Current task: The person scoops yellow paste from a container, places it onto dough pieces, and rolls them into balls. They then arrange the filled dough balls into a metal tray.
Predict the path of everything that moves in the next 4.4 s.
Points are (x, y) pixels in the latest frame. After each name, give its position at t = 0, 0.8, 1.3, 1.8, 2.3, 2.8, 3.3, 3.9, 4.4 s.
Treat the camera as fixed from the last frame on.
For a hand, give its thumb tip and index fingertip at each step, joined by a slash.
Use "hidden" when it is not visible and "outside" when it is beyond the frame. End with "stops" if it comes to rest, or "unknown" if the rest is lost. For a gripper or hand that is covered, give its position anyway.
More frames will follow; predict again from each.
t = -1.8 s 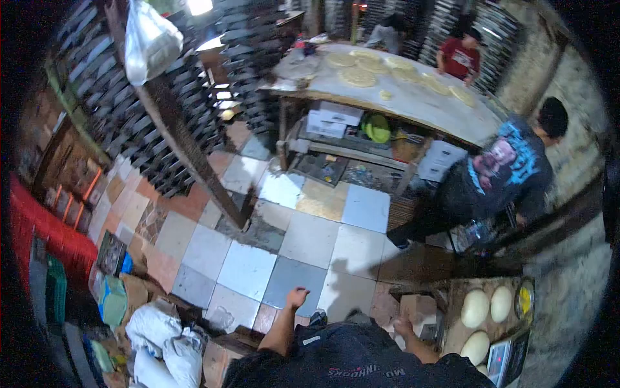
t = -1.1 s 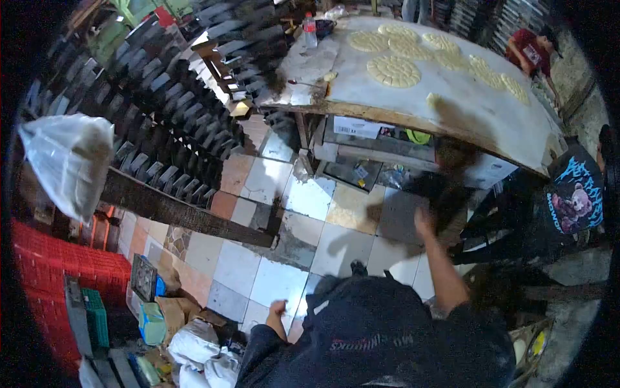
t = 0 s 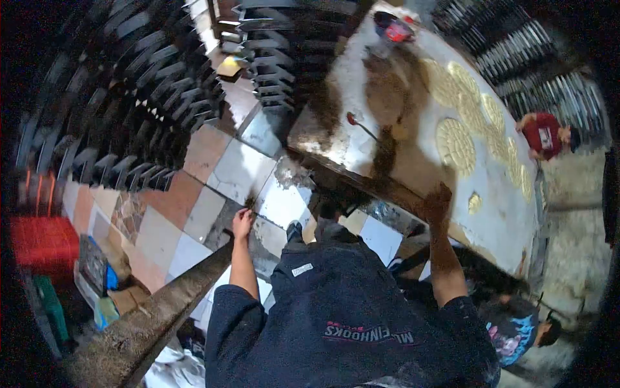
left hand: (250, 213)/(249, 212) (257, 232)/(259, 239) (261, 224)/(262, 228) (272, 212)/(271, 219) (274, 204)/(276, 205) (267, 252)/(264, 254) (266, 236)/(267, 237) (256, 204)/(250, 203) (405, 139)/(403, 129)
right hand: (429, 193)/(436, 184) (431, 193)/(437, 185) (435, 194)/(444, 185) (438, 195)/(446, 188) (437, 192)/(442, 190) (436, 190)/(444, 182) (435, 193)/(444, 183) (438, 191)/(447, 184) (461, 192)/(464, 186)

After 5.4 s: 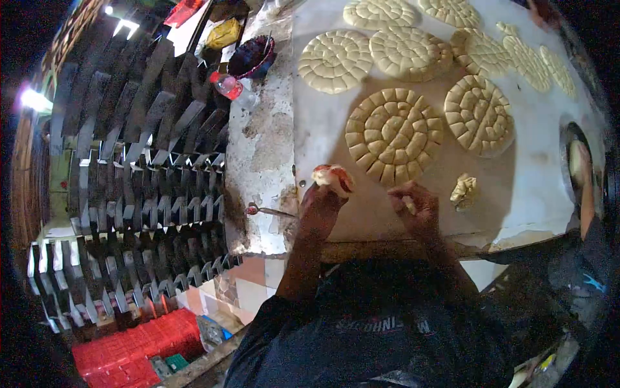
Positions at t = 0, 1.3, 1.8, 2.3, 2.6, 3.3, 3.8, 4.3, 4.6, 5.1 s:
dough piece with red filling: (334, 179) outside outside outside outside outside hidden hidden hidden hidden
left hand: (334, 192)/(332, 172) outside outside outside outside outside outside outside (400, 387)/(400, 383) (369, 380)/(369, 381)
right hand: (393, 200)/(391, 193) (368, 383)/(367, 382) outside outside outside outside outside outside outside (454, 333)/(455, 330)

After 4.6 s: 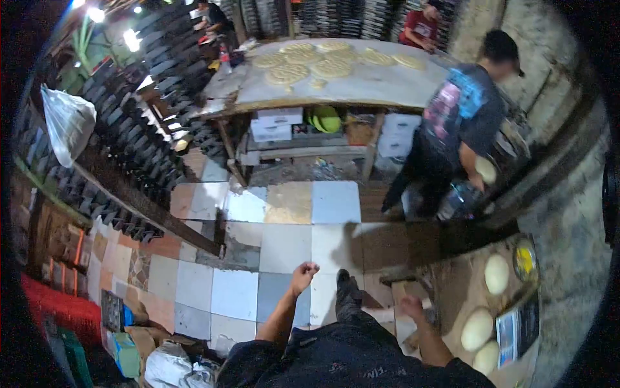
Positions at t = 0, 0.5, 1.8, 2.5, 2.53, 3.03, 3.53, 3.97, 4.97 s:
metal baking tray: hidden hidden hidden (160, 18) (160, 18) (155, 16) (162, 54) (189, 79) (216, 95)
red-stained spoon: hidden (218, 93) (215, 100) (251, 76) stops
left hand: (315, 270)/(314, 269) (276, 297)/(277, 302) (211, 187)/(213, 190) (173, 172)/(174, 176) (172, 174)/(173, 178) (180, 180)/(180, 184) (142, 97)/(142, 99) (177, 99)/(181, 99) (204, 91)/(192, 95)
right hand: (399, 301)/(400, 299) (354, 192)/(353, 190) (220, 99)/(223, 99) (211, 52)/(209, 45) (201, 48)/(199, 40) (149, 11)/(155, 8) (183, 15)/(187, 15) (210, 45)/(211, 42) (325, 79)/(330, 82)

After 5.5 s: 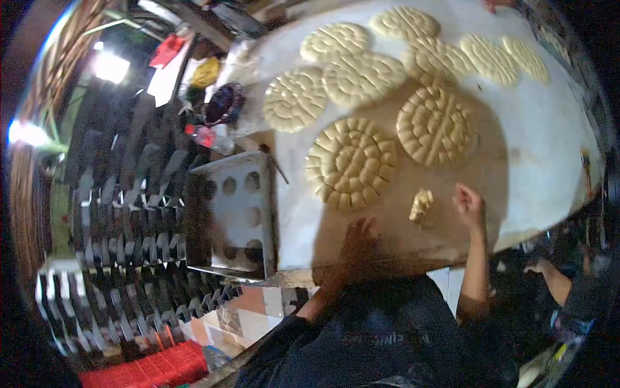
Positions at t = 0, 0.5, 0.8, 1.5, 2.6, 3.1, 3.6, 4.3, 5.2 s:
lump of dough scraps: (421, 207) (420, 207) (406, 211) (293, 296) (421, 198) (287, 140) (294, 148) stops
left hand: (375, 238)/(373, 222) (319, 221)/(300, 204) (328, 234)/(310, 215) (284, 316)/(281, 300) (414, 212)/(415, 199) (297, 152)/(294, 141) (358, 285)/(360, 261) (325, 305)/(326, 289) (349, 225)/(344, 217)
right hand: (452, 198)/(456, 184) (415, 217)/(426, 192) (399, 224)/(408, 202) (299, 303)/(297, 292) (415, 193)/(428, 188) (470, 202)/(473, 202) (349, 284)/(350, 272) (315, 299)/(321, 291) (388, 217)/(392, 207)

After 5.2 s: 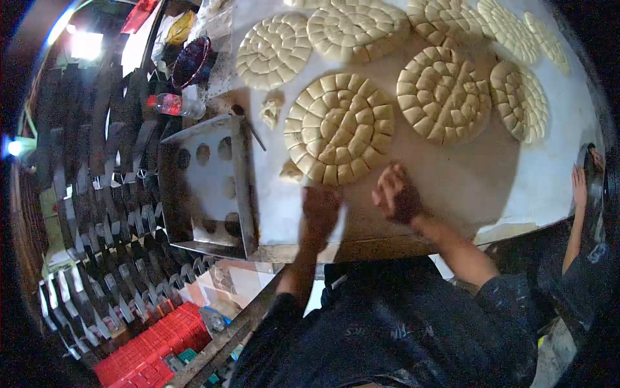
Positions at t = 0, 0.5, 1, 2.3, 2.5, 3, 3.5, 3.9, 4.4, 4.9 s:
small dough scrap: (290, 172) (285, 176) (280, 180) (281, 168) stops
small dough ball: hidden hidden (244, 226) hidden hidden hidden hidden (309, 183) hidden hidden
small dough ball: hidden hidden hidden (414, 235) hidden hidden hidden (399, 164) (392, 160) (387, 165)
left hand: (334, 200)/(330, 190) (320, 208)/(318, 202) (237, 223)/(240, 211) (308, 212)/(304, 198) (339, 274)/(342, 262) (303, 309)/(299, 299) (321, 233)/(321, 227) (313, 192)/(307, 186) (320, 192)/(314, 187) (317, 203)/(311, 190)
right hand: (380, 196)/(385, 185) (383, 172)/(387, 167) (258, 194)/(266, 186) (402, 239)/(416, 238) (346, 270)/(361, 263) (303, 305)/(311, 298) (406, 213)/(412, 211) (388, 200)/(388, 186) (385, 182)/(385, 175) (377, 171)/(379, 170)

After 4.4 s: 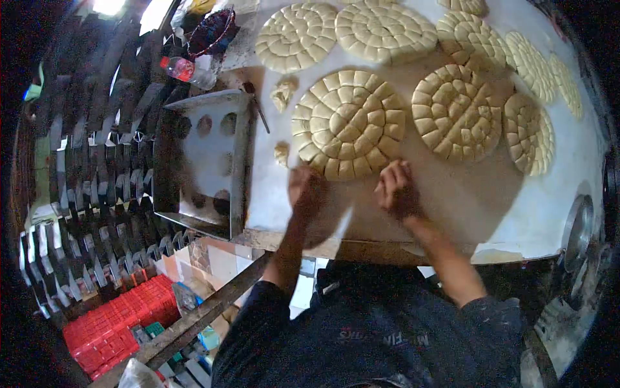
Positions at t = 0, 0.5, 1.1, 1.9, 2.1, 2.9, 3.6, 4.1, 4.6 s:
small dough ball: (395, 166) (395, 169) hidden hidden (428, 189) hidden hidden (224, 222) (224, 222)
cut dough piece: hidden hidden hidden (330, 172) (330, 172) hidden hidden (314, 157) (267, 198)
left hand: (317, 185)/(313, 178) (312, 195)/(309, 181) (251, 221)/(249, 199) (309, 214)/(308, 204) (297, 200)/(293, 190) (310, 220)/(311, 207) (219, 220)/(207, 201) (318, 149)/(301, 146) (282, 204)/(260, 194)
right hand: (385, 186)/(386, 179) (380, 173)/(382, 172) (262, 210)/(269, 208) (404, 213)/(409, 210) (407, 209)/(413, 199) (387, 202)/(389, 200) (222, 219)/(216, 210) (408, 203)/(413, 204) (404, 212)/(406, 212)

